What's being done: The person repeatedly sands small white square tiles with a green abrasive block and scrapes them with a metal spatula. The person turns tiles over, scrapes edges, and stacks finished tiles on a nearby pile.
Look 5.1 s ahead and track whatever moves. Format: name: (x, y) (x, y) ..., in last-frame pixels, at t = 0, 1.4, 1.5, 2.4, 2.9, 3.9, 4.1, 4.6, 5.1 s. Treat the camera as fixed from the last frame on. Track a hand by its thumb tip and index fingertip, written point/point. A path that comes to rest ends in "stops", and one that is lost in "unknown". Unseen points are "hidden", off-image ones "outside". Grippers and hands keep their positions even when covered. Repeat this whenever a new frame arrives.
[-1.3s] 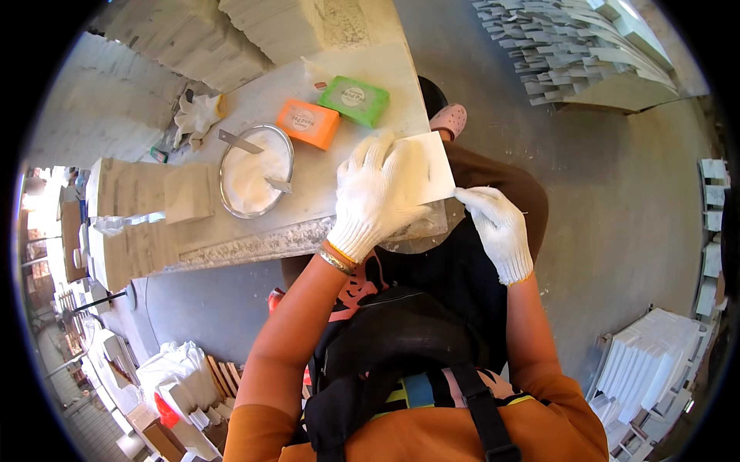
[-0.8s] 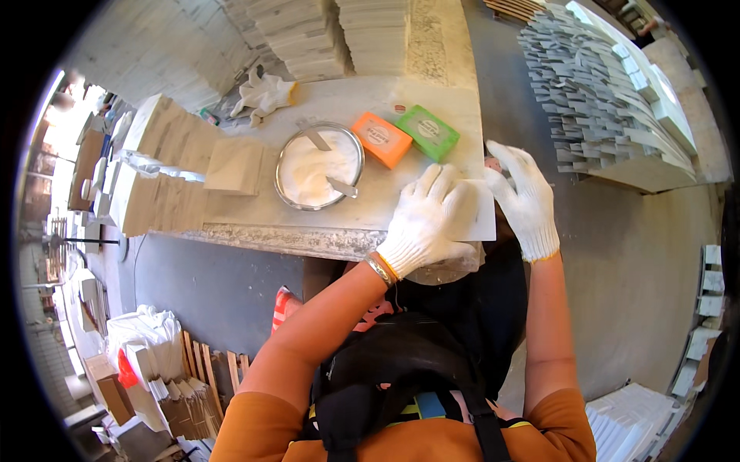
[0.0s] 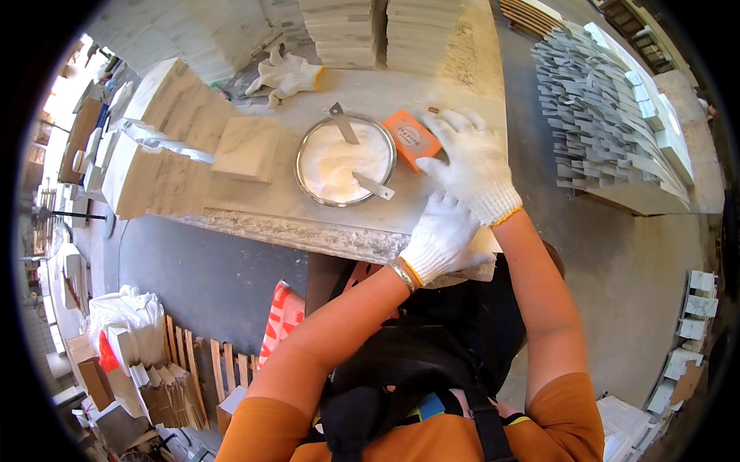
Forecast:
white square marble tile: (472, 225) (490, 219) stops
green abrasive block: hidden (518, 206) (518, 221) (523, 238) (517, 238) (518, 200) (531, 221) (516, 227) (520, 244)
left hand: (483, 248)/(481, 199) (477, 248)/(490, 199) (477, 247)/(490, 199) (487, 247)/(499, 197) stops
right hand: (426, 160)/(429, 117) (515, 217)/(527, 186) (516, 237)/(526, 203) (522, 231)/(525, 206) (506, 242)/(526, 212) (513, 189)/(527, 169) (535, 207)/(529, 191) (507, 228)/(522, 200) (511, 239)/(524, 211)

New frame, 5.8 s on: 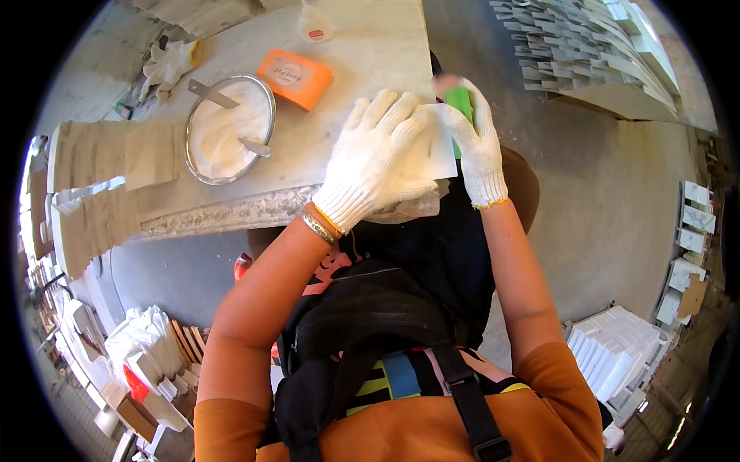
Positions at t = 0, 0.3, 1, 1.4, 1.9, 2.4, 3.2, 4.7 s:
white square marble tile: (417, 143) (413, 144) (414, 142) (414, 143) (372, 173) (364, 196) (365, 219) (381, 258)
green abrasive block: (459, 118) (456, 140) (454, 133) (439, 73) (393, 67) (362, 71) stops
left hand: (424, 173)/(429, 119) (422, 175)/(426, 119) (418, 174)/(421, 114) (420, 176)/(422, 117) (384, 204)/(373, 145) (383, 236)/(361, 178) (377, 253)/(362, 203) (370, 265)/(379, 238)
right hand: (446, 112)/(459, 84) (439, 143)/(463, 104) (441, 132)/(461, 98) (426, 71)/(443, 49) (396, 49)/(411, 30) (381, 204)/(387, 130) (415, 252)/(398, 195) (426, 214)/(400, 185)

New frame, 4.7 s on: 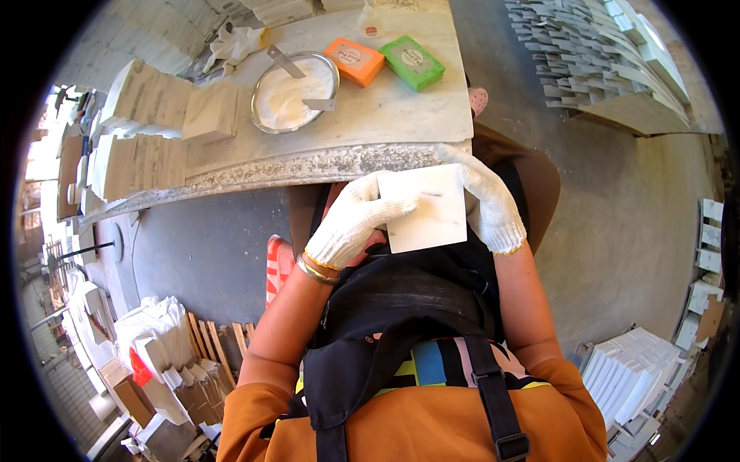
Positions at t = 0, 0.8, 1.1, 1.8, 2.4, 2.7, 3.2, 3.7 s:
white square marble tile: (423, 208) (410, 183) (441, 151) (454, 124) (444, 133) (452, 127) (453, 124) (455, 122)
green abrasive block: (412, 62) (412, 62) (412, 62) (412, 62) (398, 48) (412, 51) (499, 84) (483, 94)
left hand: (417, 201)/(422, 187) (390, 179)/(397, 165) (432, 143)/(437, 133) (453, 155)/(447, 101) (457, 164)/(446, 99) (454, 160)/(450, 98) (456, 158)/(453, 97) (454, 152)/(457, 102)
right hand: (464, 170)/(440, 152) (469, 210)/(455, 174) (486, 171)/(478, 147) (497, 134)/(498, 124) (389, 66)/(407, 33) (408, 53)/(420, 34) (505, 87)/(496, 55) (478, 94)/(487, 74)

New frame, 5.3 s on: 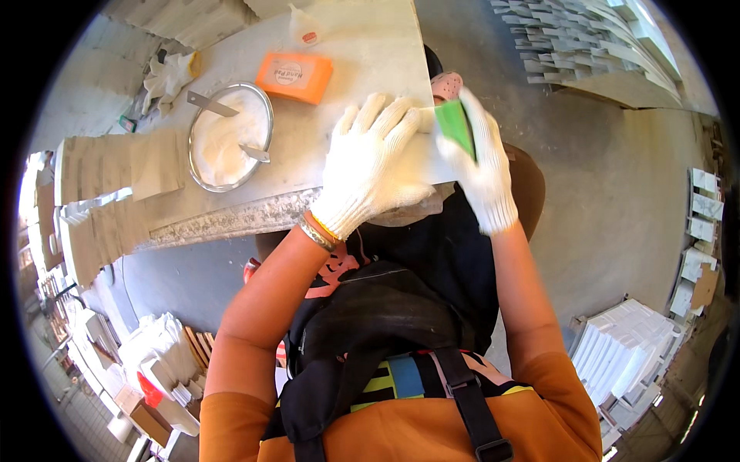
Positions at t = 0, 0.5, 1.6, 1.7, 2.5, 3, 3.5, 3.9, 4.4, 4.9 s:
white square marble tile: (419, 148) (418, 147) (416, 146) (415, 148) (402, 156) (413, 150) stops
green abrasive block: (456, 132) (458, 136) (460, 139) (453, 157) (472, 145) (471, 167) (462, 179) (471, 171) (452, 170) (450, 165)
left hand: (419, 176)/(423, 121) (416, 177)/(418, 118) (420, 179)/(425, 121) (419, 178)/(422, 121) (390, 195)/(385, 123) (423, 181)/(417, 120) stops
right hand: (439, 145)/(463, 96) (442, 147)/(462, 100) (445, 148)/(462, 99) (439, 170)/(460, 114) (488, 136)/(472, 118) (472, 158)/(485, 123) (449, 179)/(473, 135) (460, 164)/(474, 125) (441, 179)/(467, 127) (439, 170)/(462, 119)

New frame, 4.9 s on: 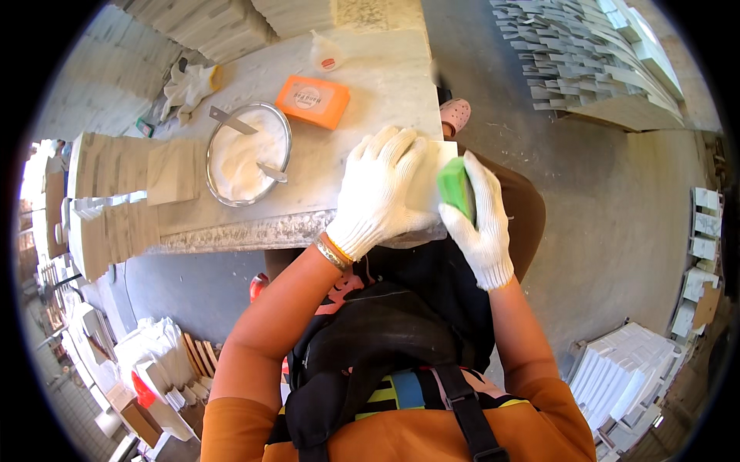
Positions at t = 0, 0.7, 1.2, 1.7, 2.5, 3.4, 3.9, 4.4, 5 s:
white square marble tile: (422, 177) (392, 192) (380, 234) (388, 254) (379, 253) (356, 245) (359, 245) (365, 251) (365, 256)
green abrasive block: (457, 192) (377, 89) stops
left hand: (429, 205)/(427, 144) (405, 229)/(381, 158) (402, 268)/(346, 206) (372, 273)/(377, 242) (356, 268)/(364, 236) (333, 260)/(344, 228) (337, 263)/(351, 230) (349, 271)/(352, 239) (349, 272)/(351, 237)
right hand: (446, 197)/(469, 148) (415, 83)/(427, 62) (402, 246)/(394, 229) (407, 232)/(434, 185) (432, 207)/(424, 180) (393, 287)/(385, 243) (382, 283)/(384, 250) (402, 276)/(397, 259) (401, 283)/(399, 267)

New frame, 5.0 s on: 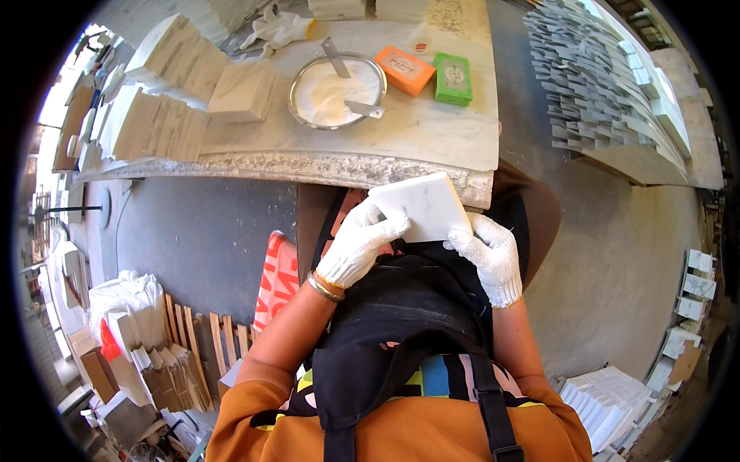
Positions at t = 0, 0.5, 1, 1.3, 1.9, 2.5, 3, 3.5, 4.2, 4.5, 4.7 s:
white square marble tile: (421, 208) (369, 192) (291, 205) (270, 219) (266, 230) (261, 216) (259, 212) (264, 204) (321, 202) (340, 195) (353, 191)
left hand: (406, 217)/(405, 194) (350, 208)/(354, 184) (263, 208)/(277, 192) (244, 213)/(259, 201) (240, 225)/(254, 212) (230, 218)/(242, 206) (232, 213)/(242, 201) (246, 215)/(254, 201) (318, 233)/(328, 225) (343, 225)/(353, 221) (354, 221)/(365, 218)
right hand: (453, 233)/(447, 225) (410, 207)/(400, 211) (322, 224)/(328, 233) (289, 217)/(294, 222) (292, 166)/(293, 189) (291, 210)/(296, 217) (302, 221)/(302, 224) (295, 218)/(295, 213) (347, 184)/(342, 187) (368, 181)/(361, 180) (381, 182)/(376, 179)

